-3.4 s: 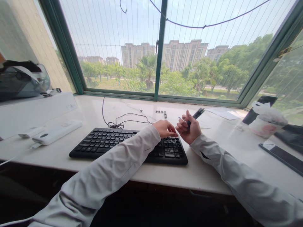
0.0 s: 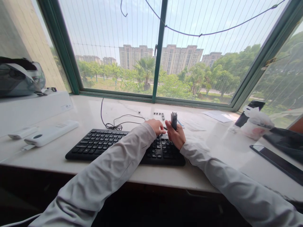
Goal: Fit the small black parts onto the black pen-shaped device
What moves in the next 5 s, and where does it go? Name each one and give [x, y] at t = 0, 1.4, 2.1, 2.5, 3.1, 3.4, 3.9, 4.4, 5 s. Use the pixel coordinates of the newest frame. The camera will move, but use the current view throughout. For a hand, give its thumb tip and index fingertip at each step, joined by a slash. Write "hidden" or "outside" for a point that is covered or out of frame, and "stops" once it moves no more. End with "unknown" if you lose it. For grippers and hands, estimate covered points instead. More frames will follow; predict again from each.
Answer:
black pen-shaped tool: [174, 124] [161, 112] [163, 119] [172, 122] [183, 124] [184, 124] [185, 124] [187, 125] [184, 124]
left hand: [166, 133]/[162, 133] [168, 107]/[168, 110] [172, 120]/[163, 126] [182, 128]/[172, 131] [192, 126]/[185, 130] [192, 126]/[185, 129] [193, 127]/[186, 130] [194, 129]/[187, 132] [192, 127]/[185, 131]
right hand: [165, 124]/[166, 131] [171, 131]/[167, 136] [173, 134]/[172, 135] [172, 133]/[170, 133] unknown

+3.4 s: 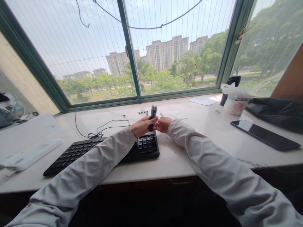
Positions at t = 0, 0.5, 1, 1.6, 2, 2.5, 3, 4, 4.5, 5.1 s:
black pen-shaped tool: [153, 117] [154, 118] [155, 118] [152, 117] [149, 115] [151, 118] [153, 118] [146, 117] [151, 119] [145, 118]
left hand: [160, 118]/[156, 122] [161, 118]/[159, 123] [161, 120]/[158, 125] [158, 118]/[155, 124] [153, 114]/[153, 120] [156, 117]/[154, 122] [157, 120]/[156, 126] [151, 115]/[150, 121] [155, 118]/[155, 119] [149, 115]/[150, 120]
right hand: [152, 128]/[158, 129] [155, 127]/[159, 127] [155, 127]/[158, 127] [154, 127]/[158, 127] [154, 127]/[158, 128] [155, 127]/[159, 128] [155, 126]/[160, 128] [151, 139]/[153, 137] unknown

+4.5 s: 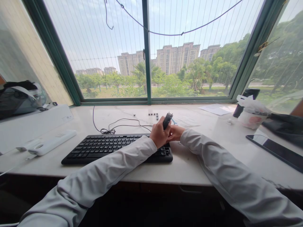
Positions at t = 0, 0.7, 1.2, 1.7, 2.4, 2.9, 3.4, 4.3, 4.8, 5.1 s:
black pen-shaped tool: [166, 122] [160, 120] [164, 122] [163, 122] [153, 112] [150, 109] [154, 115] [153, 114] [148, 110] [150, 109]
small black keycap: hidden hidden hidden hidden [160, 140] [160, 130] [163, 123] [162, 120] hidden hidden
left hand: [171, 122]/[170, 123] [165, 119]/[164, 123] [168, 121]/[167, 123] [168, 121]/[167, 123] [158, 110]/[158, 115] [157, 112]/[154, 116] [164, 122]/[163, 123] [162, 121]/[161, 120] [153, 118]/[151, 116] [152, 117]/[150, 115]

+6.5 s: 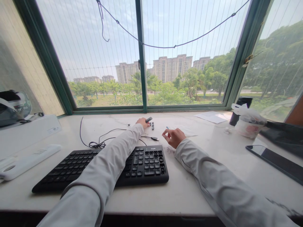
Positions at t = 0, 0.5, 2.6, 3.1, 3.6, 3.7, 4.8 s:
black pen-shaped tool: [148, 120] [145, 109] [153, 134] [158, 136] [160, 136] [160, 136] [152, 131]
left hand: [150, 126]/[148, 124] [151, 111]/[151, 115] [162, 131]/[159, 139] [168, 138]/[164, 145] [170, 141]/[164, 148] [169, 140]/[163, 148] [162, 131]/[156, 138]

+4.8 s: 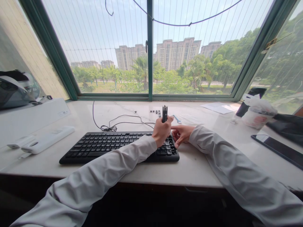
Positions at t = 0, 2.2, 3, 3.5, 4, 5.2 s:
black pen-shaped tool: [165, 117] [176, 120] [172, 120] [171, 120] [172, 121] [175, 127]
left hand: [175, 116]/[169, 123] [185, 123]/[175, 134] [178, 121]/[175, 130] [179, 122]/[177, 131] [177, 122]/[173, 131] [179, 129]/[174, 137]
right hand: [176, 147]/[166, 135] [170, 138]/[170, 139] [170, 137]/[174, 138] [169, 138]/[175, 139] [170, 137]/[175, 138] [172, 137]/[172, 137]

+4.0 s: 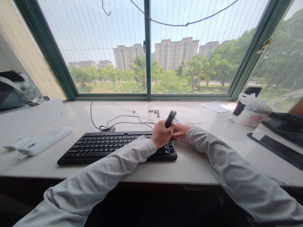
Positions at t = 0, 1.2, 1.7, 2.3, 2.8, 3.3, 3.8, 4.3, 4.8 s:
black pen-shaped tool: [170, 120] [173, 127] [178, 134] [168, 123] [162, 121] [156, 115] [151, 109] [156, 110] [158, 114]
small black keycap: hidden hidden hidden hidden hidden [166, 134] [165, 128] [170, 116] [168, 117]
left hand: [175, 122]/[170, 131] [176, 129]/[172, 137] [181, 135]/[181, 141] [174, 124]/[170, 134] [169, 121]/[166, 131] [163, 113]/[159, 124] [158, 109]/[154, 118] [168, 116]/[165, 114] [169, 120]/[166, 114]
right hand: [168, 137]/[173, 137] [170, 136]/[170, 137] [172, 139]/[169, 135] [168, 137]/[171, 137] [167, 137]/[167, 135] [167, 137]/[167, 135] [166, 129]/[163, 128] [172, 117]/[168, 116] [170, 118]/[168, 117]

